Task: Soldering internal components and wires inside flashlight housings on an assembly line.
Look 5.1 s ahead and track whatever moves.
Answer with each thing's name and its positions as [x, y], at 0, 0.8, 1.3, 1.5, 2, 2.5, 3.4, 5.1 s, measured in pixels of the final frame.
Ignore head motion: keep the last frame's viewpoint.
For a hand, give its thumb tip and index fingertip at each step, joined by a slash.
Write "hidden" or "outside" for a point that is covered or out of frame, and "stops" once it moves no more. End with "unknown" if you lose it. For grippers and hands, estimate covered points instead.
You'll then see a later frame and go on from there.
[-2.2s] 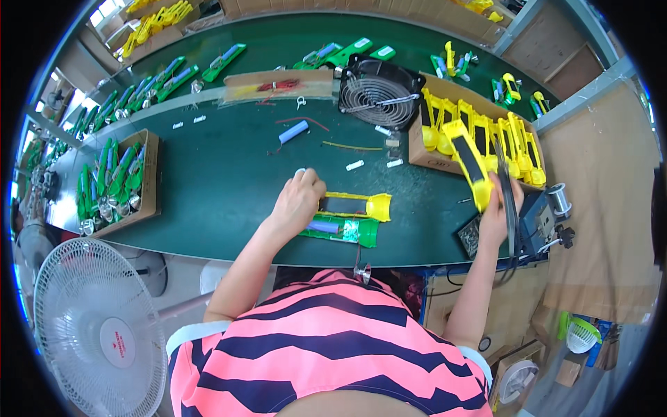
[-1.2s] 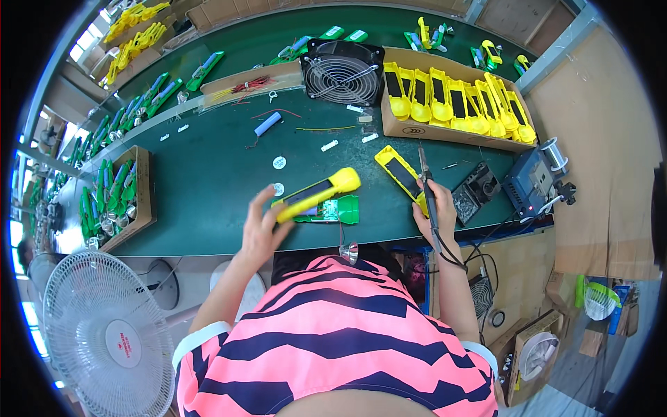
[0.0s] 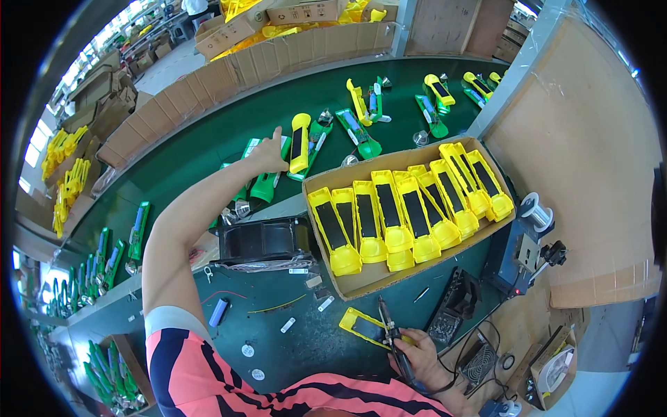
soldering iron: [395, 342] [402, 338] [406, 336] [403, 338] [356, 369] [355, 352] [366, 363] [370, 355]
yellow flashlight housing half: [299, 144] [304, 207] stops
yellow flashlight housing half: [370, 329] [376, 325] [380, 316] [374, 318] [319, 367] stops
green flashlight housing with battery and board: [316, 141] [326, 202] stops
green flashlight housing with battery and board: hidden [177, 351] [292, 394] [290, 395] [298, 408] stops
left hand: [283, 170]/[277, 131] [183, 341]/[138, 290] [263, 395]/[238, 401] [314, 387]/[314, 379] [283, 368]/[284, 366] [284, 364]/[287, 363] stops
right hand: [391, 358]/[393, 341] [396, 345]/[400, 334] [404, 342]/[406, 335] [403, 342]/[403, 335] [356, 374]/[352, 367] [346, 354]/[345, 348] [358, 368]/[357, 357] [364, 368]/[366, 352]

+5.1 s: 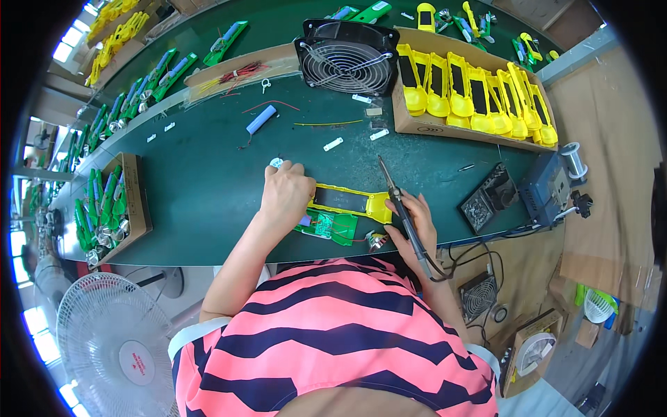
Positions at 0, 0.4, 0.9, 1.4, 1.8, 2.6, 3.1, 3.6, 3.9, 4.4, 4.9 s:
soldering iron: [401, 208] [402, 207] [398, 202] [406, 211] [411, 204] [413, 208] [365, 213] [366, 211] [376, 205] [403, 235] [401, 234]
yellow flashlight housing half: [346, 201] [349, 200] [343, 197] [329, 193] [331, 193] [330, 193] [331, 191] [334, 187] [333, 181] stops
green flashlight housing with battery and board: [321, 223] [321, 223] [321, 223] [321, 223] [321, 223] [321, 223] [321, 218] [329, 217] [326, 210] stops
left hand: [302, 195]/[306, 195] [332, 224]/[340, 217] [335, 230]/[339, 225] [333, 202]/[339, 198] [334, 197]/[336, 197] [333, 197]/[335, 196] [334, 198]/[335, 196] [322, 204]/[315, 199] [334, 216]/[334, 212] [327, 217]/[325, 214] [326, 217]/[326, 213]
right hand: [388, 226]/[401, 200] [387, 224]/[401, 198] [386, 219]/[397, 188] [391, 218]/[401, 201] [402, 207]/[404, 197] [403, 212]/[406, 201] [349, 245]/[364, 199] [355, 238]/[364, 196] [362, 229]/[373, 189] [388, 238]/[398, 221] [387, 235]/[392, 223]

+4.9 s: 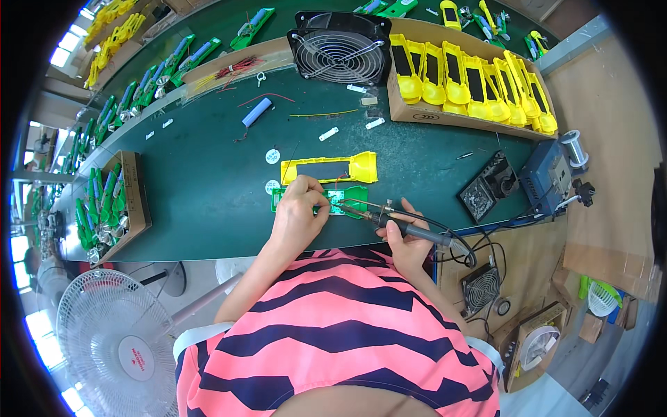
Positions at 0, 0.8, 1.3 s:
left hand: [323, 208]/[322, 203] [323, 206]/[323, 201] [292, 169]/[289, 157]
right hand: [384, 225]/[390, 213] [396, 227]/[404, 212] [392, 229]/[396, 220]

